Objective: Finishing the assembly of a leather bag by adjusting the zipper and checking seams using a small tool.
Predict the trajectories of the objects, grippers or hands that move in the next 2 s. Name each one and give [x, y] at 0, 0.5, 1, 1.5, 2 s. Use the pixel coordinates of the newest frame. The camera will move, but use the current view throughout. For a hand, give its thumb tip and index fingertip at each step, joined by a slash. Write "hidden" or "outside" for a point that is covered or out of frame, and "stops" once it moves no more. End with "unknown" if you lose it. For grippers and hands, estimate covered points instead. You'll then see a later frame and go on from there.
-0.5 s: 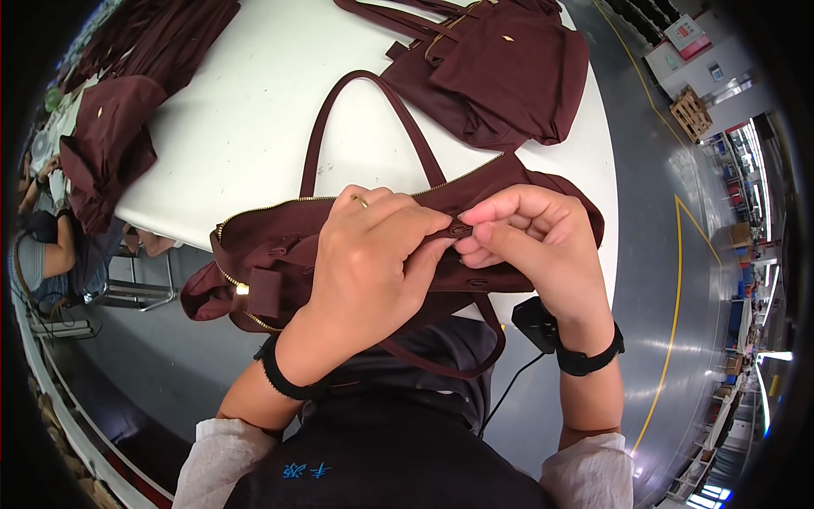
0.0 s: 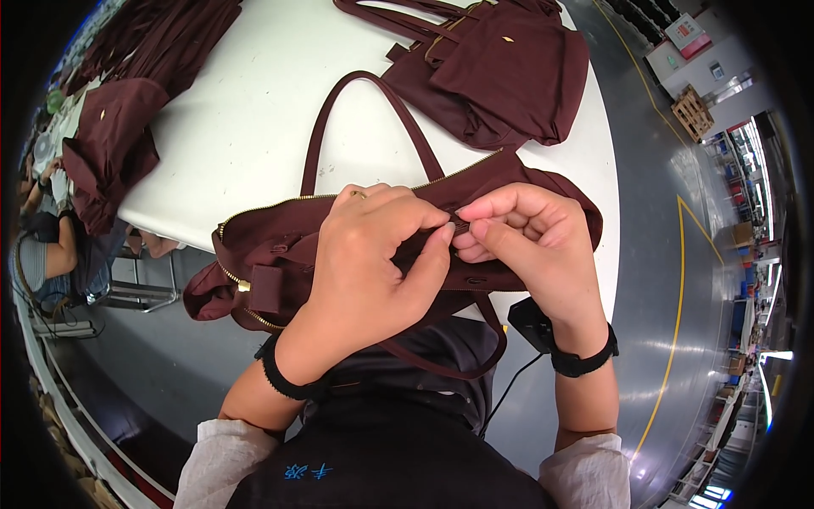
burgundy tote bag with open gold zipper: [407, 252] [405, 250] [380, 237] [381, 237] [365, 223]
left hand: [428, 234]/[440, 225] [426, 230]/[438, 222] [348, 278]/[366, 254] [244, 330]/[220, 244] [283, 316]/[268, 271]
right hand: [481, 225]/[464, 214] [479, 221]/[461, 211] [486, 231]/[473, 209] [525, 317]/[527, 293] [512, 327]/[504, 326]

